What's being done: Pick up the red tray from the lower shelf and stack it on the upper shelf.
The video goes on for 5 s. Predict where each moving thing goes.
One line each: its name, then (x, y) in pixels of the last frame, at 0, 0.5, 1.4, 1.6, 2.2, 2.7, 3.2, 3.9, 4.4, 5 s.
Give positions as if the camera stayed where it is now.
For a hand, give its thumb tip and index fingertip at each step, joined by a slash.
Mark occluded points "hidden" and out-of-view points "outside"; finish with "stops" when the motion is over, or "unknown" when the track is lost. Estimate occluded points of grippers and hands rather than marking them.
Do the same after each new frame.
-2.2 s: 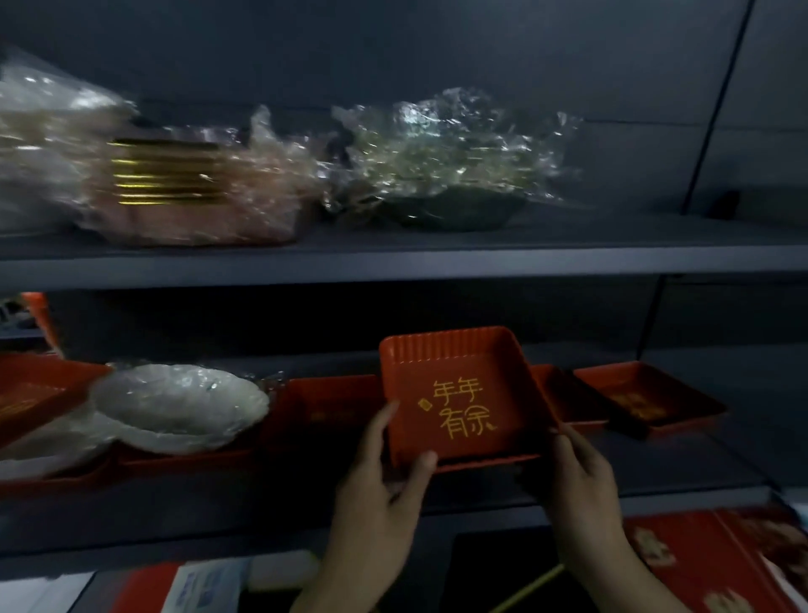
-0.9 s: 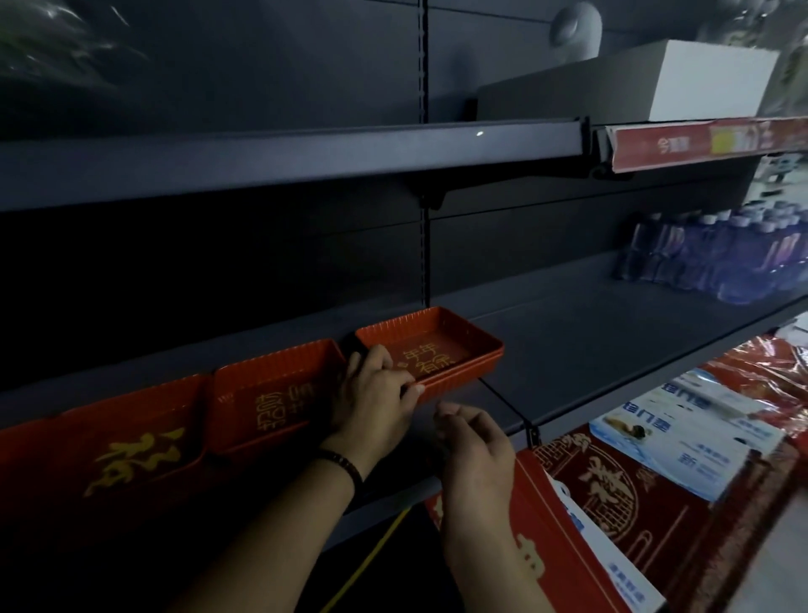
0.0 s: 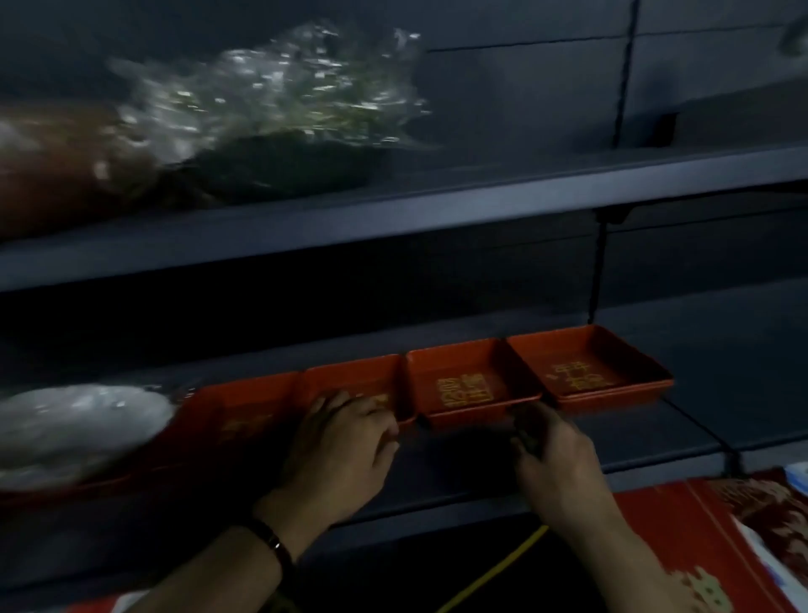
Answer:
white plastic-wrapped bowl: (78, 434) (78, 434) (105, 424) (101, 422) (96, 405) outside outside outside outside outside
left hand: (400, 433)/(396, 433) (63, 492)/(68, 496) outside outside outside outside unknown
right hand: (513, 444)/(506, 417) (278, 515)/(265, 496) (67, 460)/(69, 463) (69, 433)/(60, 438) (73, 456)/(32, 438) outside unknown

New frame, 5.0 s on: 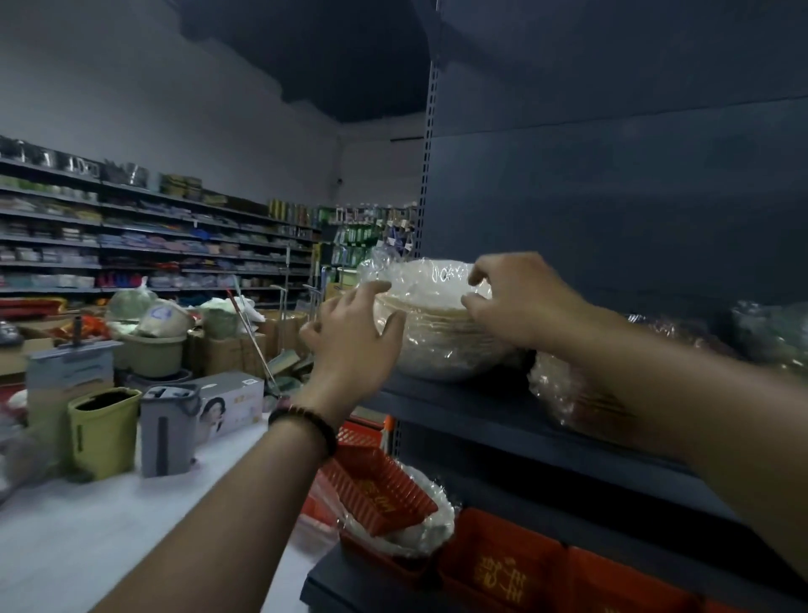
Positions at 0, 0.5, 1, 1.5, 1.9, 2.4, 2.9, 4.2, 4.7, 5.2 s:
red tray with gold 招财进宝 lettering: (376, 489) (376, 489) (377, 491) (409, 504) (487, 540) outside outside outside outside hidden
white plastic-wrapped bowl: (432, 288) (451, 288) stops
left hand: (402, 305)/(395, 282) (367, 574)/(362, 563) (359, 545)/(357, 538) (383, 529)/(368, 525) (459, 581)/(436, 564) outside outside outside outside outside
right hand: (463, 292)/(470, 280) (411, 538)/(417, 539) (363, 524)/(375, 527) (418, 566)/(418, 568) outside/(519, 566) outside outside outside outside outside

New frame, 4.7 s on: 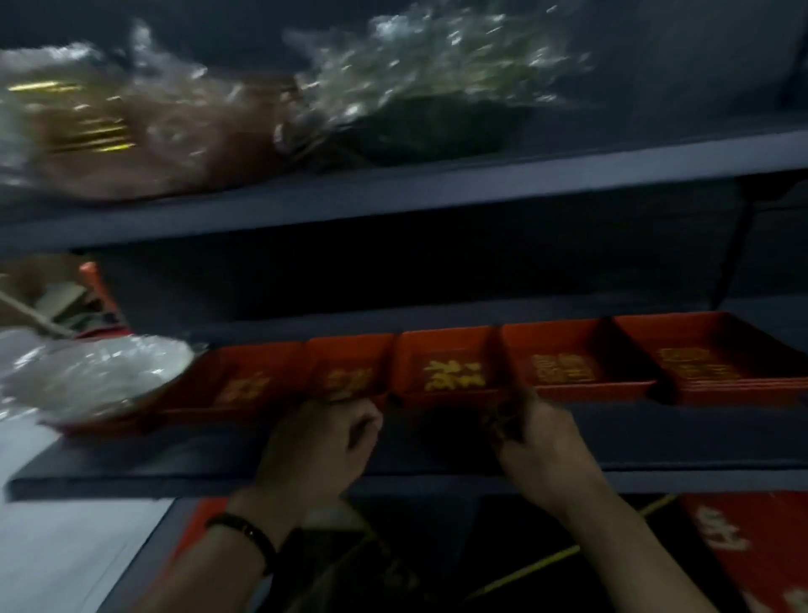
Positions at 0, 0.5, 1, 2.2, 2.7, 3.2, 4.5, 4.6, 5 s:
white plastic-wrapped bowl: (104, 377) (104, 377) (94, 376) (34, 382) outside outside outside outside outside
left hand: (376, 422)/(376, 426) (116, 431)/(109, 447) (54, 436)/(55, 420) outside outside unknown
right hand: (487, 422)/(491, 397) (189, 458)/(193, 429) (111, 415)/(125, 369) (71, 391)/(55, 385) outside unknown

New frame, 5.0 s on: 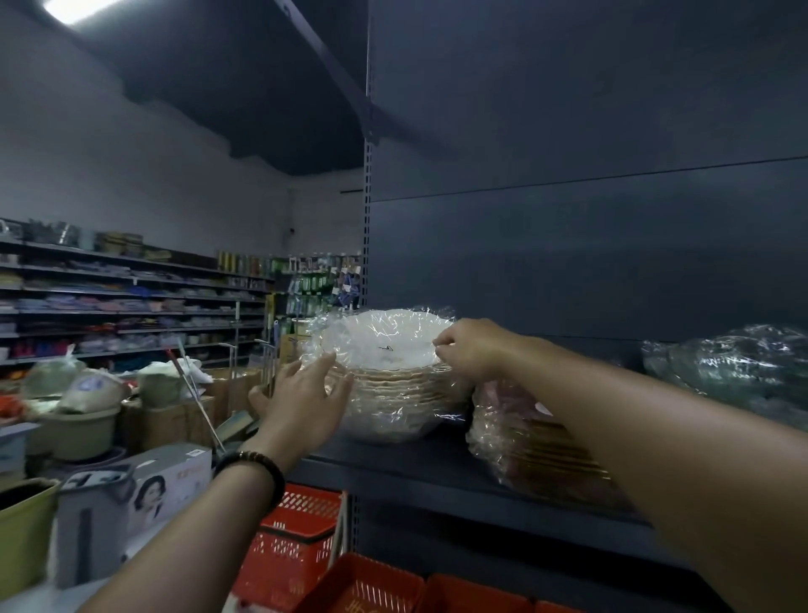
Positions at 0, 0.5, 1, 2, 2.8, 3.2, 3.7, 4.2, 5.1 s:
left hand: (351, 370)/(338, 356) (499, 533)/(497, 534) outside outside outside outside outside outside outside
right hand: (444, 347)/(445, 364) (590, 472)/(597, 490) outside outside outside outside outside outside outside

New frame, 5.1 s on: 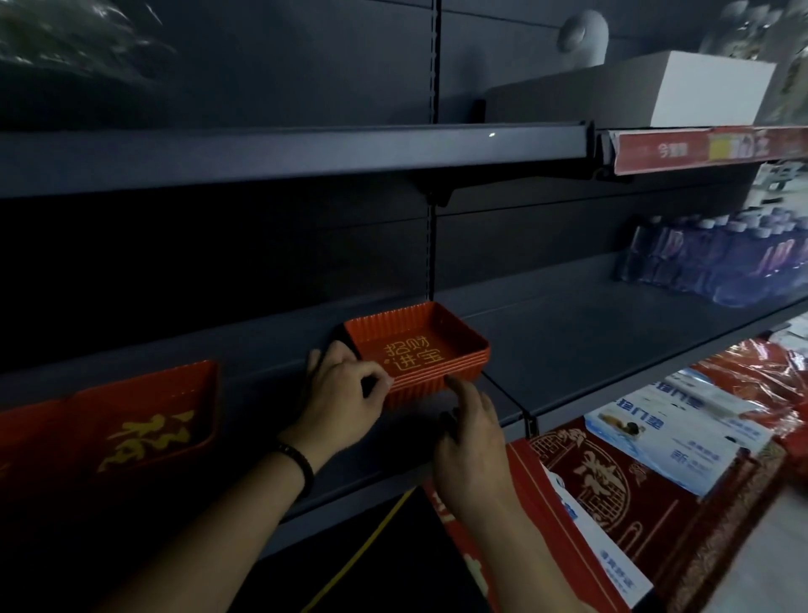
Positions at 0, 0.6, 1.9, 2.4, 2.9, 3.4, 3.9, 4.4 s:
red tray with gold 招财进宝 lettering: (415, 345) (262, 409) (137, 471) (137, 471) (137, 471) hidden hidden hidden
red tray with gold 福 character: (145, 427) (145, 427) (128, 478) (46, 600) outside (218, 402) (260, 388) (248, 405)
left hand: (390, 380)/(387, 382) (282, 455)/(283, 456) outside outside outside (176, 470)/(169, 459) (245, 433)/(247, 411) (256, 454)/(266, 440)
right hand: (449, 433)/(447, 372) (340, 499)/(352, 400) outside/(102, 520) outside outside/(135, 551) (331, 422)/(327, 400) (364, 394)/(372, 367) (339, 420)/(360, 395)

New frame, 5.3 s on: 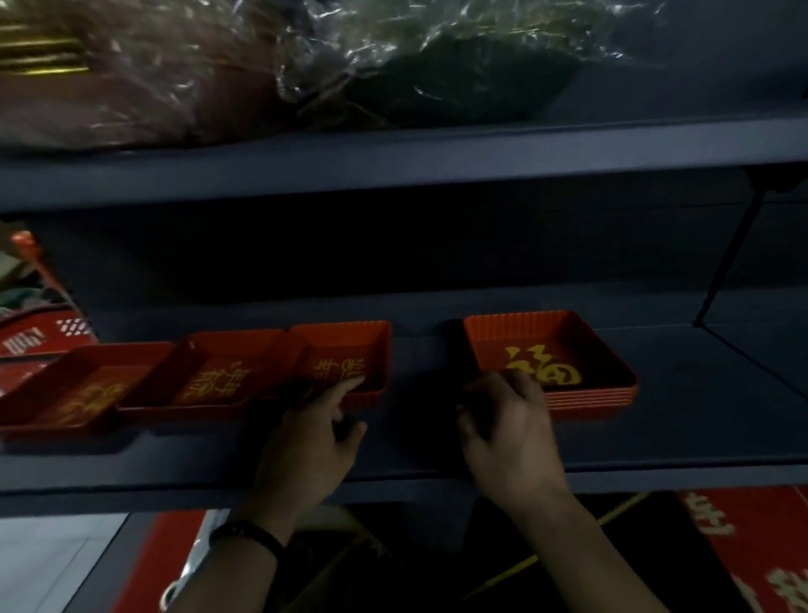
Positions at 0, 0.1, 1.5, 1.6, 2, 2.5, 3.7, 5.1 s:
red tray with gold 年年有余 lettering: (338, 361) (340, 362) (357, 413) (357, 407) (416, 339) (539, 337) (546, 355) (445, 362)
red tray with gold 年年有余 lettering: (211, 374) (211, 374) (211, 374) (211, 374) (211, 374) (211, 374) (211, 374) (268, 373)
left hand: (365, 420)/(364, 374) (348, 427)/(348, 374) (298, 484)/(296, 476) (291, 471)/(290, 455) (353, 406)/(343, 369) (491, 381)/(480, 348) (453, 409)/(437, 363) (148, 447)/(140, 410)
right hand: (461, 415)/(470, 382) (426, 415)/(429, 394) (413, 440)/(415, 434) (414, 436)/(415, 428) (492, 383)/(495, 362) (617, 365)/(622, 338) (557, 412)/(602, 361) (212, 447)/(214, 396)

